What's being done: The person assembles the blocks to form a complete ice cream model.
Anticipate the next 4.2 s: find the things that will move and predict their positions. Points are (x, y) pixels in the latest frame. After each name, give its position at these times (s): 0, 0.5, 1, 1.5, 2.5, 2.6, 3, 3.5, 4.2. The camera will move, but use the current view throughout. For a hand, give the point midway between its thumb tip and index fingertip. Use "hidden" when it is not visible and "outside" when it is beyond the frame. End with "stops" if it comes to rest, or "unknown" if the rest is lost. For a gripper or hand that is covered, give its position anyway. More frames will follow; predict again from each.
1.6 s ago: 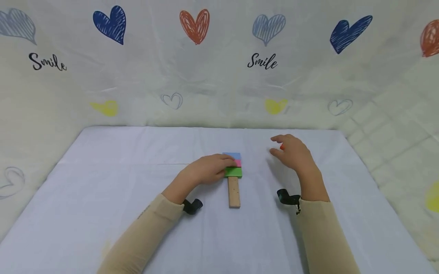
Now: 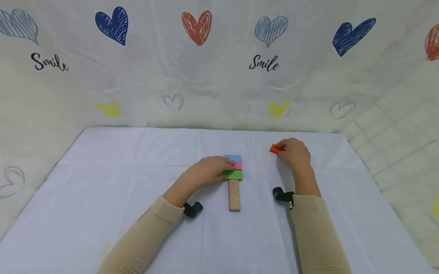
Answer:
orange block: (276, 150) (270, 150) (265, 151) (262, 151) (255, 152) (254, 152) (252, 152) (248, 152) (245, 153)
right hand: (285, 150) (278, 150) (273, 150) (269, 150) (262, 151) (261, 151) (259, 151) (255, 152) (251, 153)

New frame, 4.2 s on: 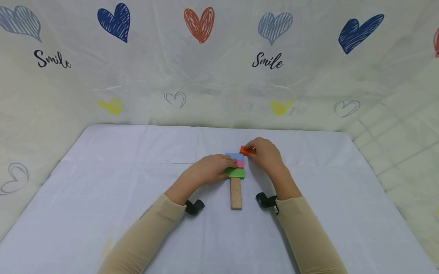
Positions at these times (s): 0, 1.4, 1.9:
orange block: (248, 151) (235, 150) (232, 150)
right hand: (253, 152) (243, 156) (241, 157)

